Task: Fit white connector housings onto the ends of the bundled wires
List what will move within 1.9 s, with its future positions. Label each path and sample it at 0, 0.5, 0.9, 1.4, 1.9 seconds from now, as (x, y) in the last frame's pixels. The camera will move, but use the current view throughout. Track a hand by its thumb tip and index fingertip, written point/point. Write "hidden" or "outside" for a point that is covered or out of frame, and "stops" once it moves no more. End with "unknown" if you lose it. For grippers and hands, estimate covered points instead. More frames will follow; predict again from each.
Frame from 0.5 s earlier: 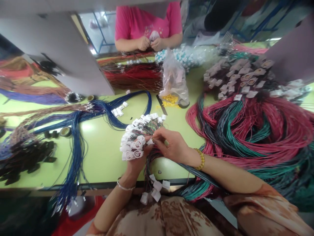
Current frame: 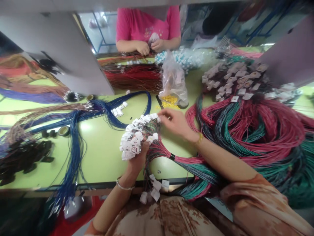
right hand: (160, 118)/(156, 119) (158, 108)/(157, 110) (154, 121)/(156, 122) (155, 139)/(150, 143) (156, 141)/(157, 145)

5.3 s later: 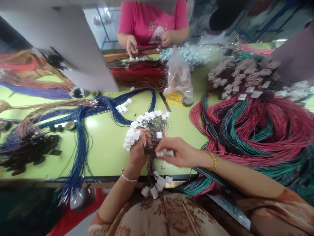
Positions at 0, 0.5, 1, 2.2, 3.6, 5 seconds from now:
left hand: (145, 131)/(146, 133) (163, 144)/(164, 138) (162, 141)/(160, 141) (158, 140)/(157, 135) (154, 139)/(155, 136) (163, 154)/(164, 148)
right hand: (159, 158)/(155, 157) (170, 107)/(167, 108) (164, 103)/(162, 105) (164, 124)/(162, 124) (161, 143)/(150, 139) (160, 106)/(160, 107)

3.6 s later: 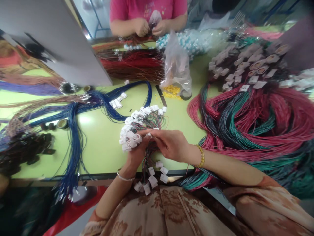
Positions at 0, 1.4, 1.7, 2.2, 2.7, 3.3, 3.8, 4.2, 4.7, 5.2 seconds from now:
small yellow insert: hidden hidden hidden (157, 119) (157, 124) (156, 129) (155, 131) (155, 130) (157, 128) hidden
left hand: (149, 136)/(150, 132) (159, 151)/(159, 145) (156, 145)/(155, 138) (150, 139)/(154, 131) (152, 139)/(152, 132) (156, 144)/(154, 137) (155, 142)/(152, 137) (155, 142)/(152, 137) (155, 144)/(154, 137) (153, 140)/(148, 135)
right hand: (156, 140)/(144, 136) (156, 101)/(156, 101) (155, 98)/(157, 99) (157, 120)/(156, 118) (153, 131)/(153, 129) (155, 131)/(155, 127) (155, 132)/(156, 130) (156, 131)/(156, 129) (158, 125)/(158, 123) (158, 134)/(154, 138)

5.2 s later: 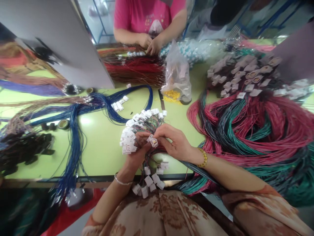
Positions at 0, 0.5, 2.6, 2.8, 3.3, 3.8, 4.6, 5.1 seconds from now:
left hand: (154, 142)/(149, 137) (154, 144)/(150, 139) (160, 146)/(158, 138) (160, 145)/(161, 143) (155, 143)/(156, 136) (154, 142)/(154, 135) (152, 142)/(151, 137) (146, 139)/(148, 139)
right hand: (159, 137)/(155, 140) (158, 141)/(155, 142) (166, 104)/(163, 106) (160, 101)/(159, 102) (157, 114)/(158, 112) (159, 135)/(156, 138) (157, 139)/(153, 137) (161, 104)/(157, 104)

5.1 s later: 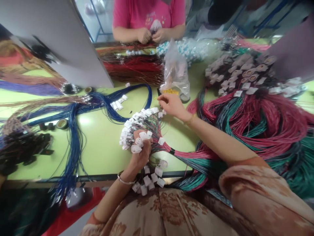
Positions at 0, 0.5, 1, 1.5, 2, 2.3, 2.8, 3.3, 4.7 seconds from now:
left hand: (147, 137)/(148, 137) (148, 136)/(149, 131) (149, 135)/(151, 135) (152, 140)/(153, 135) (151, 139)/(150, 136) (150, 137)/(150, 140) (151, 138)/(151, 142) (153, 140)/(155, 136) (149, 136)/(148, 139)
right hand: (161, 103)/(157, 103) (158, 97)/(156, 98) (155, 125)/(154, 124) (158, 134)/(153, 138) (157, 140)/(150, 139) (158, 129)/(152, 128) (154, 99)/(153, 100) (156, 119)/(156, 119) (154, 153)/(141, 145)

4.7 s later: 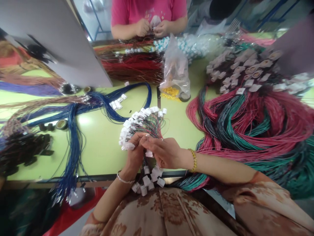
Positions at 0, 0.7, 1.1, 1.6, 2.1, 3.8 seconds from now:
left hand: (148, 136)/(148, 138) (159, 145)/(151, 146) (157, 144)/(151, 146) (163, 151)/(152, 147) (162, 154)/(149, 138) (147, 139)/(145, 151)
right hand: (154, 152)/(140, 145) (159, 95)/(159, 97) (160, 95)/(161, 97) (150, 128)/(150, 130) (144, 139)/(146, 139) (151, 161)/(139, 150)

